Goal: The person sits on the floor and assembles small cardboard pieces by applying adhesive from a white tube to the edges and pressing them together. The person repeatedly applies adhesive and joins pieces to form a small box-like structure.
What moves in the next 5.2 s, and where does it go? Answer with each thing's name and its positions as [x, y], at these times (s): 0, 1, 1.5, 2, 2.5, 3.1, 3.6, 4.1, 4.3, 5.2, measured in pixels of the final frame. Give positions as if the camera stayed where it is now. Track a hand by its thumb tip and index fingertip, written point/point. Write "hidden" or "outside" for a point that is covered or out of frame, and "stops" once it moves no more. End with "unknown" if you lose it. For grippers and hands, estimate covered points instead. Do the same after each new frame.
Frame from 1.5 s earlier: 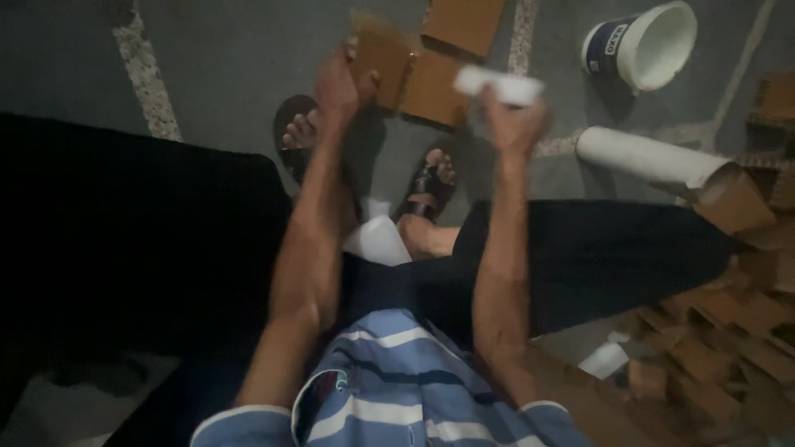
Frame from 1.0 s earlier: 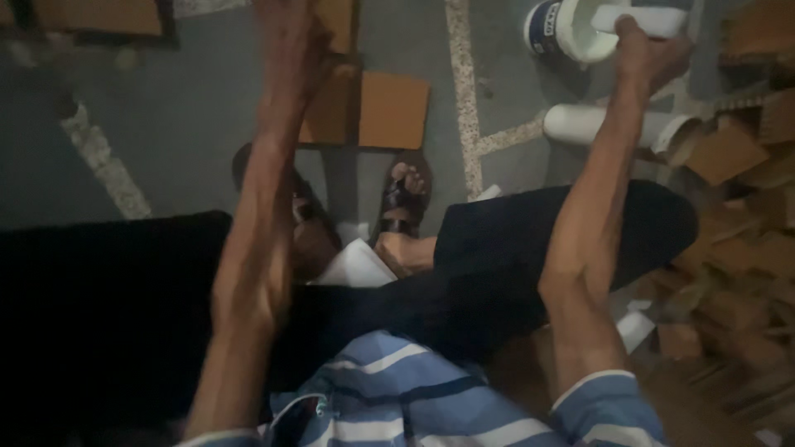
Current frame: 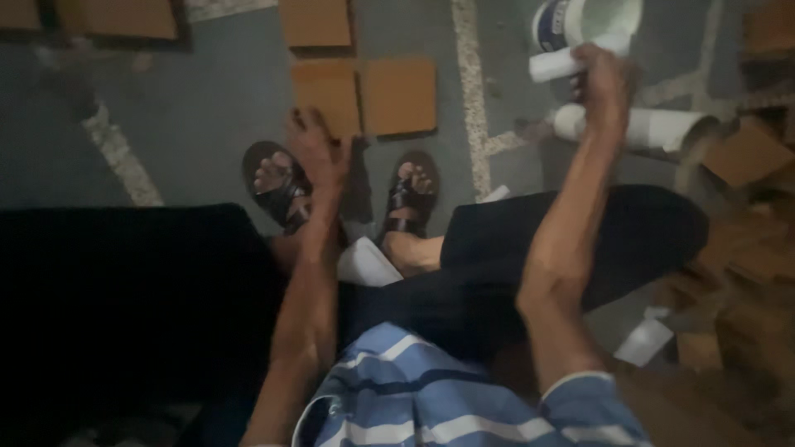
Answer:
three-panel brown honeycomb cardboard piece: [345, 77] [340, 89] [339, 87] [341, 85] [342, 85] [334, 77] [354, 53] [362, 44] [362, 44] [357, 68]
white glue applicator: [574, 58] [393, 90] [389, 70] [403, 111] [395, 109] [510, 91] [650, 28] [638, 21] [640, 26] [402, 121]
left hand: [350, 133]/[310, 104] [338, 139]/[311, 109] [343, 140]/[313, 109] [343, 138]/[315, 110] [341, 135]/[313, 105] [347, 108]/[291, 83] [317, 60]/outside [344, 120]/[296, 97] [374, 144]/[319, 112] [359, 158]/[360, 128]
right hand: [580, 51]/[576, 56] [383, 85]/[395, 78] [380, 72]/[389, 82] [392, 115]/[408, 115] [384, 111]/[395, 108] [497, 88]/[509, 83] [634, 20]/[658, 22] [626, 12]/[641, 12] outside/[662, 13] [392, 119]/[405, 113]

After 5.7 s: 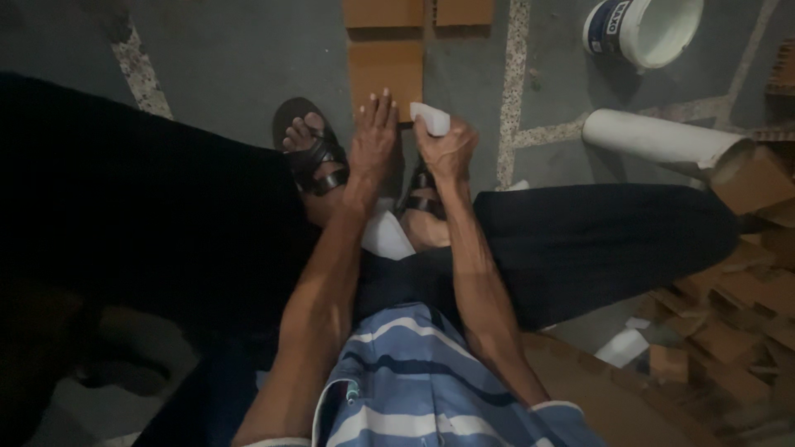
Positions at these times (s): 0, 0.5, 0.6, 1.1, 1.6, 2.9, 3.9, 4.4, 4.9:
three-panel brown honeycomb cardboard piece: [395, 37] [394, 40] [393, 40] [397, 39] [398, 36] [404, 16] [371, 38] stops
white glue applicator: [431, 117] [430, 61] [430, 46] [428, 114] [441, 44] [481, 106] [444, 50] [423, 31] [432, 44]
left hand: [388, 136]/[391, 104] [383, 141]/[394, 104] [383, 142]/[394, 103] [385, 138]/[393, 103] [387, 134]/[394, 101] outside [366, 75]/[332, 75] [364, 78]/[335, 77] [360, 75]/[331, 75]
right hand: [419, 115]/[429, 113] [419, 58]/[426, 55] [419, 45]/[426, 43] [414, 114]/[425, 118] [431, 46]/[439, 49] [473, 102]/[486, 104] [432, 49]/[448, 51] [415, 33]/[423, 30] [420, 50]/[431, 52]

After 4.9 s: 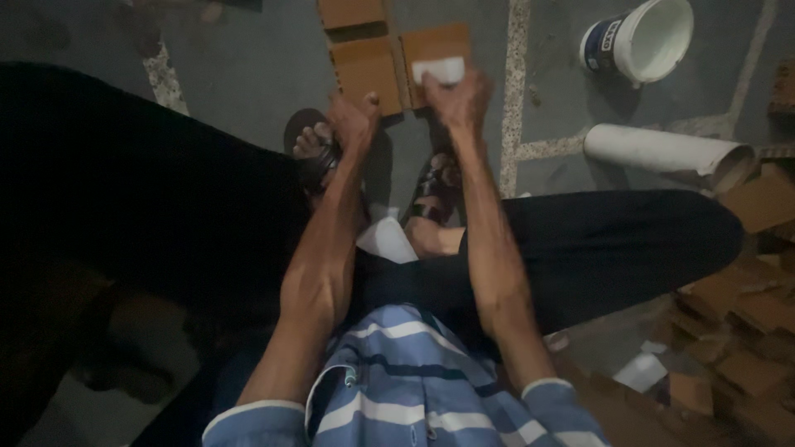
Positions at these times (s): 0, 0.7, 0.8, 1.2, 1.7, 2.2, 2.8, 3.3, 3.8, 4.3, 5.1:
white glue applicator: [439, 71] [460, 91] [452, 81] [463, 110] [629, 70] [606, 33] [581, 32] stops
left hand: [371, 100]/[345, 101] [372, 98]/[344, 99] [372, 99]/[346, 100] [373, 96]/[343, 95] [377, 95]/[350, 87] [381, 91]/[353, 82] [376, 93]/[344, 88] [373, 96]/[347, 94] [365, 104]/[342, 98] [364, 103]/[343, 98] [374, 1]/outside
right hand: [426, 77]/[437, 78] [440, 96]/[455, 92] [436, 87]/[449, 83] [449, 103]/[465, 100] [603, 86]/[635, 62] [564, 35]/[566, 30] [483, 59]/[501, 46] [442, 72]/[471, 54] [442, 81]/[458, 59] [412, 91]/[439, 56] [409, 94]/[432, 64]

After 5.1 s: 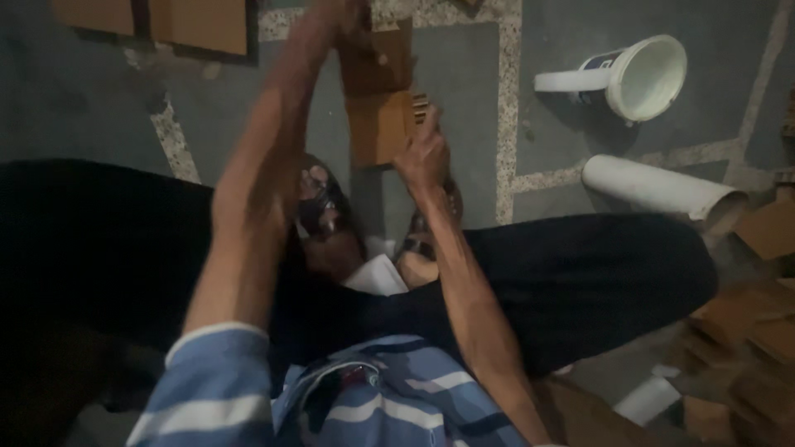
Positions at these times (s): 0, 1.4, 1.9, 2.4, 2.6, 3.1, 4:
three-panel brown honeycomb cardboard piece: [383, 106] [382, 126] [392, 122] [403, 118] [404, 121] [396, 121] [398, 114]
left hand: [378, 56]/[362, 28] [402, 100]/[410, 76] [407, 84]/[410, 69] [416, 93]/[414, 70] [420, 95]/[414, 72] [419, 86]/[410, 63] [413, 77]/[410, 50]
right hand: [411, 137]/[433, 109] [388, 123]/[430, 90] [395, 122]/[433, 85] [527, 134]/[531, 125] [527, 129]/[528, 126] [495, 115]/[495, 114] [432, 98]/[429, 94]

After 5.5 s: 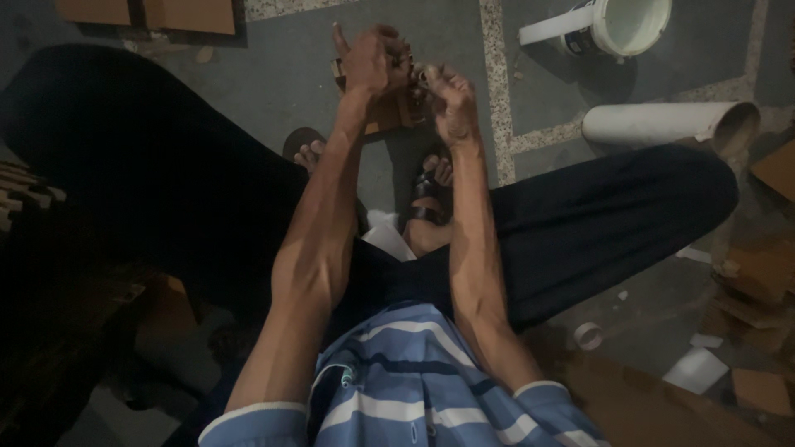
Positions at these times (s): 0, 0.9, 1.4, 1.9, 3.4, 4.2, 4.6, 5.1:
three-panel brown honeycomb cardboard piece: [386, 99] [384, 101] [387, 100] [389, 100] [380, 102] [371, 105] stops
left hand: [391, 54]/[398, 53] [407, 67]/[399, 33] [401, 59]/[395, 41] [403, 58]/[394, 28] [367, 65]/[353, 14] [322, 76]/[309, 61] [323, 78]/[315, 74] [319, 81]/[314, 76]
right hand: [430, 70]/[422, 75] [421, 71]/[419, 73] [448, 69]/[437, 56] [412, 106]/[451, 60] [391, 103]/[402, 52] [384, 110]/[396, 59] stops

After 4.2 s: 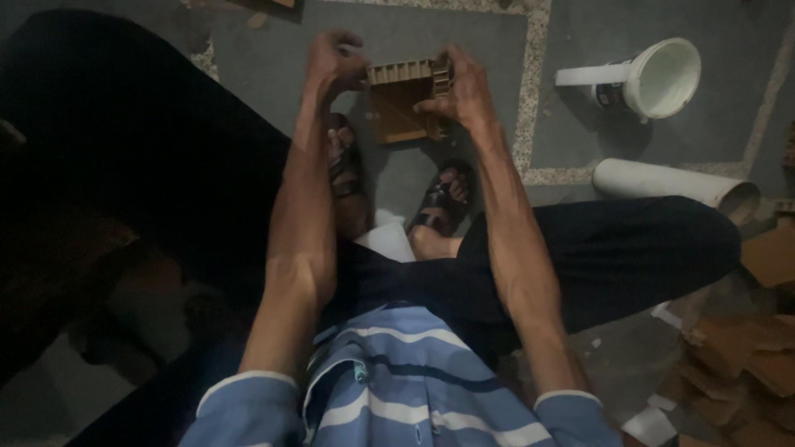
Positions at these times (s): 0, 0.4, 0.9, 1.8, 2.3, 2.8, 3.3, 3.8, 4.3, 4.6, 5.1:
three-panel brown honeycomb cardboard piece: [405, 99] [404, 101] [404, 103] [396, 117] [397, 119] [402, 108] [402, 110] [399, 110] [401, 108] stops
left hand: [365, 60]/[355, 42] [363, 64]/[355, 58] [357, 66]/[353, 60] [376, 76]/[369, 86] [365, 90]/[359, 94] [359, 87]/[364, 70] [363, 95]/[364, 76] [357, 89]/[357, 79] [355, 93]/[356, 110] [422, 100]/[408, 112] [432, 99]/[410, 116]
right hand: [416, 107]/[440, 61] [414, 112]/[436, 63] [413, 112]/[435, 64] [405, 121]/[436, 32] [405, 121]/[443, 33] [411, 106]/[479, 61] [410, 106]/[481, 63] [408, 106]/[477, 64] [409, 105]/[477, 66] [427, 101]/[479, 66] [437, 125]/[476, 96]

